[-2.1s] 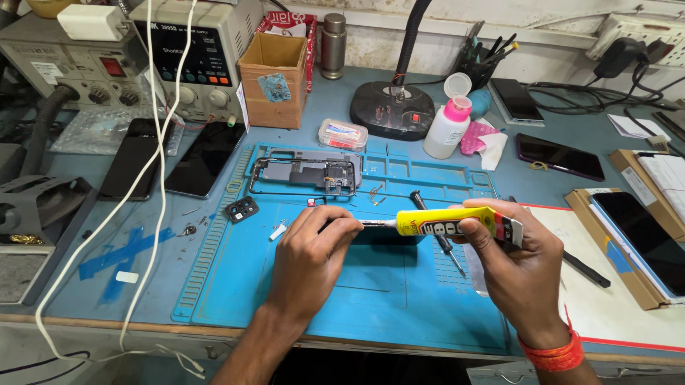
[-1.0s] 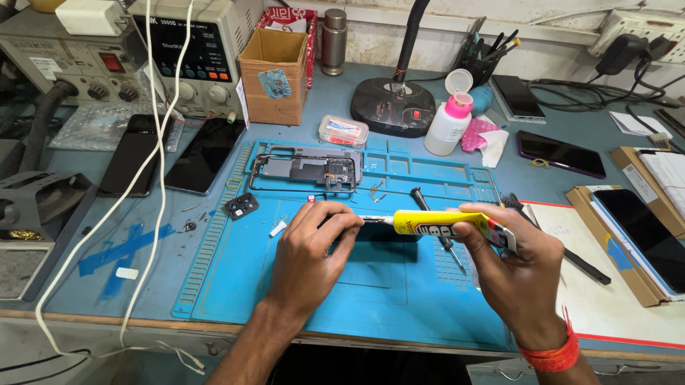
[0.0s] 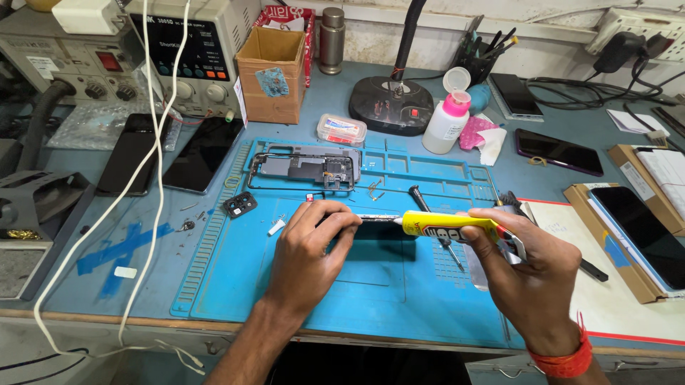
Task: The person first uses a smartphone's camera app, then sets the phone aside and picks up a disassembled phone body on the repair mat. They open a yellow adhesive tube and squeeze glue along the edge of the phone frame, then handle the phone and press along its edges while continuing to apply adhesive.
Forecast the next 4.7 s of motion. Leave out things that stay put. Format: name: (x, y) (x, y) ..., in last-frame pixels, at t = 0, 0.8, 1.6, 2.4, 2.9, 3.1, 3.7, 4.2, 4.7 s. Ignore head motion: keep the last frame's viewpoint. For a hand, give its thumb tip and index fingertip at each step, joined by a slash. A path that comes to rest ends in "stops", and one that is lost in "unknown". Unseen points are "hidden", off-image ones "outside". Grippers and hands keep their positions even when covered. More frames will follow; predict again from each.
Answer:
yellow adhesive tube: (455, 227) (457, 229) (460, 229) (464, 230) (481, 232) (473, 232) (477, 232) (499, 233) (493, 234)
right hand: (467, 231)/(477, 207) (469, 233)/(480, 209) (473, 235)/(485, 210) (476, 236)/(490, 211) (494, 237)/(508, 212) (485, 238)/(498, 212) (491, 239)/(503, 214) (515, 237)/(525, 216) (509, 238)/(520, 216)

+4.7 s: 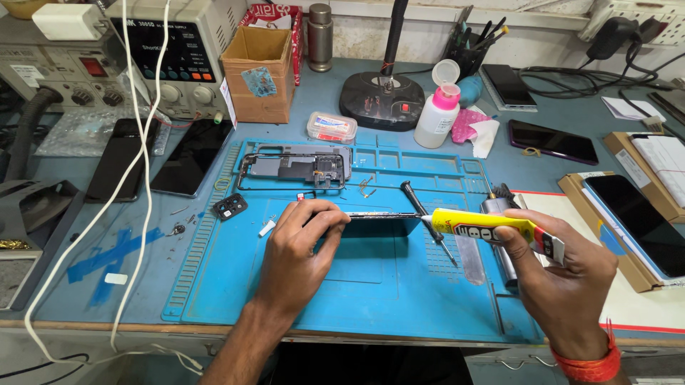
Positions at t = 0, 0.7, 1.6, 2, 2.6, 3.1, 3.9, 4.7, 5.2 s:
yellow adhesive tube: (487, 228) (495, 230) (442, 221) (436, 219) (439, 217) (427, 217) (409, 214) (399, 210) (383, 210)
left hand: (342, 228)/(343, 221) (341, 228)/(344, 221) (342, 228)/(342, 221) (343, 230)/(343, 222) (336, 229)/(336, 221) (335, 231)/(335, 221) (327, 230)/(313, 197) (309, 221)/(314, 204) (308, 221)/(313, 200)
right hand: (503, 231)/(513, 208) (510, 231)/(519, 211) (454, 225)/(463, 202) (449, 221)/(458, 199) (453, 218)/(461, 197) (438, 219)/(446, 195) (420, 215)/(427, 191) (409, 210)/(415, 187) (395, 210)/(399, 187)

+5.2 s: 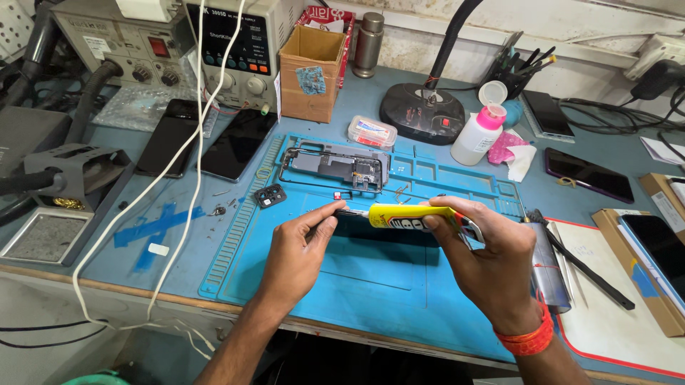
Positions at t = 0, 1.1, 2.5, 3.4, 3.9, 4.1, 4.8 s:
yellow adhesive tube: (417, 218) (391, 211) (400, 211) (430, 216) (464, 218) (462, 218) (446, 222)
left hand: (336, 220)/(343, 200) (339, 222)/(345, 200) (336, 221)/(342, 200) (338, 222)/(343, 201) (340, 225)/(343, 200) (342, 227)/(342, 202) (355, 230)/(353, 209)
right hand: (429, 220)/(436, 198) (402, 212)/(406, 189) (412, 215)/(415, 191) (440, 220)/(445, 194) (474, 218)/(484, 194) (474, 222)/(484, 196) (458, 224)/(463, 200)

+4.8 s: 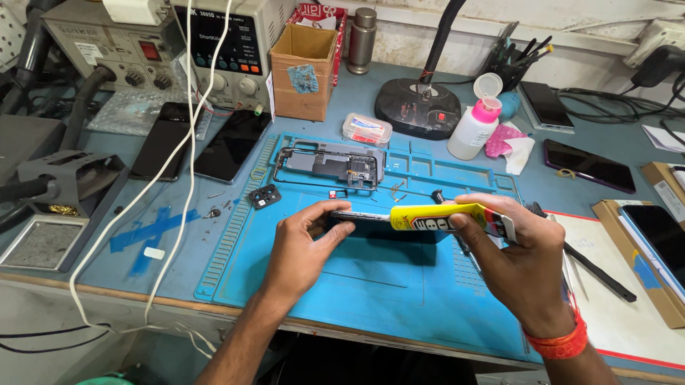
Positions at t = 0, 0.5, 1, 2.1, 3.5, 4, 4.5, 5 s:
black smartphone: (380, 228) (380, 228) (381, 228) (380, 211) (404, 223) (405, 222) (367, 209) (328, 189)
yellow adhesive tube: (442, 218) (448, 218) (501, 210) (535, 211) (579, 221) (618, 213) (576, 217) (439, 264)
left hand: (352, 228)/(349, 207) (352, 228)/(350, 207) (366, 231)/(364, 215) (363, 211)/(343, 175) (406, 237)/(396, 202) (389, 234)/(396, 211) (380, 199)/(377, 172) (324, 166)/(325, 155)
right hand: (454, 220)/(459, 196) (460, 221)/(469, 196) (516, 208)/(523, 190) (546, 207)/(549, 204) (596, 216)/(591, 209) (657, 212)/(644, 210) (595, 214)/(601, 192) (442, 259)/(451, 233)

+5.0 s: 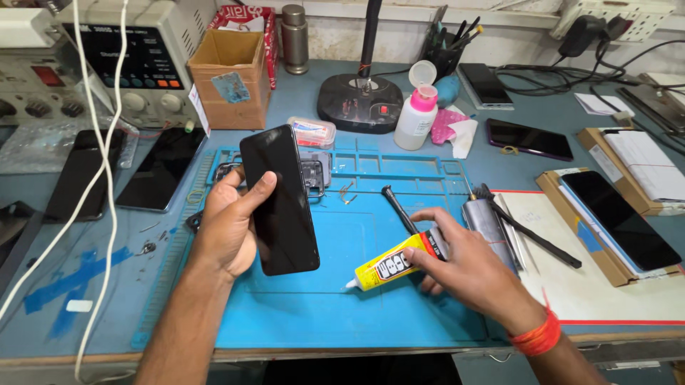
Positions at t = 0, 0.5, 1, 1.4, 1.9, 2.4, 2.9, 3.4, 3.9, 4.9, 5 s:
black smartphone: (279, 200) (291, 213) (305, 211) (324, 219) (302, 206) (289, 194) (300, 192) (349, 198) (314, 214) (289, 213) (289, 213)
white wiping cloth: (462, 137) (465, 139) (409, 158) (338, 163) (329, 206) (411, 218) (442, 170) stops
left hand: (270, 177)/(271, 165) (283, 188)/(285, 176) (298, 190)/(293, 168) (322, 193)/(305, 168) (295, 188)/(278, 171) (264, 173)/(257, 160) (266, 182)/(269, 164) (310, 220)/(270, 183) (351, 214)/(268, 150) (302, 204)/(246, 184) (302, 205)/(246, 184)
right hand: (404, 254)/(411, 225) (454, 153)/(465, 128) (420, 158)/(411, 147) (338, 147)/(339, 142) (339, 205)/(345, 207) (429, 209)/(430, 208) (401, 212)/(386, 191) (389, 175)/(381, 166) (363, 171)/(362, 157) (344, 258)/(338, 226) (344, 258)/(337, 227)

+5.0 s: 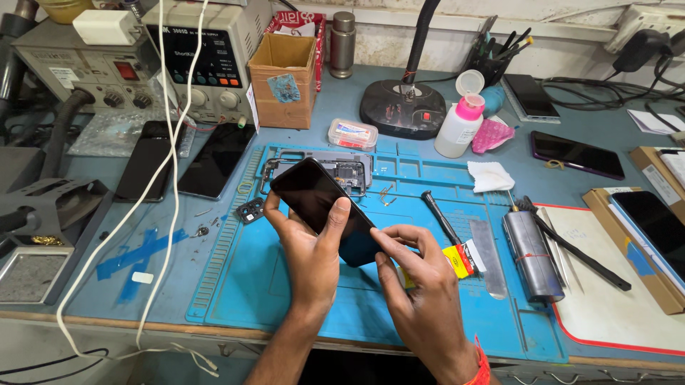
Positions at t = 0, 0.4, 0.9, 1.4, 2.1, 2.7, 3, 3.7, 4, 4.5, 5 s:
black smartphone: (329, 210) (328, 211) (326, 212) (328, 211) (330, 209) (331, 210) (351, 207) (360, 211) (363, 207) (335, 242) (366, 269)
yellow adhesive tube: (452, 263) (452, 263) (452, 263) (452, 263) (452, 263) (452, 263) (452, 263) (452, 263) (452, 263) (436, 272) (452, 237)
left hand: (342, 204)/(289, 180) (345, 204)/(291, 182) (351, 208)/(293, 180) (344, 207)/(289, 178) (343, 209)/(295, 176) (345, 211)/(294, 176) (349, 209)/(320, 173) (363, 209)/(347, 175) (366, 213)/(344, 161) (341, 237)/(324, 184) (371, 267)/(357, 214)
right hand: (379, 258)/(374, 227) (380, 257)/(375, 226) (381, 254)/(367, 241) (394, 247)/(385, 228) (375, 237)/(366, 223) (368, 234)/(367, 221) (382, 227)/(383, 214) (384, 230)/(385, 225) (390, 224)/(386, 219) (418, 294)/(403, 259) (440, 242)/(436, 210)

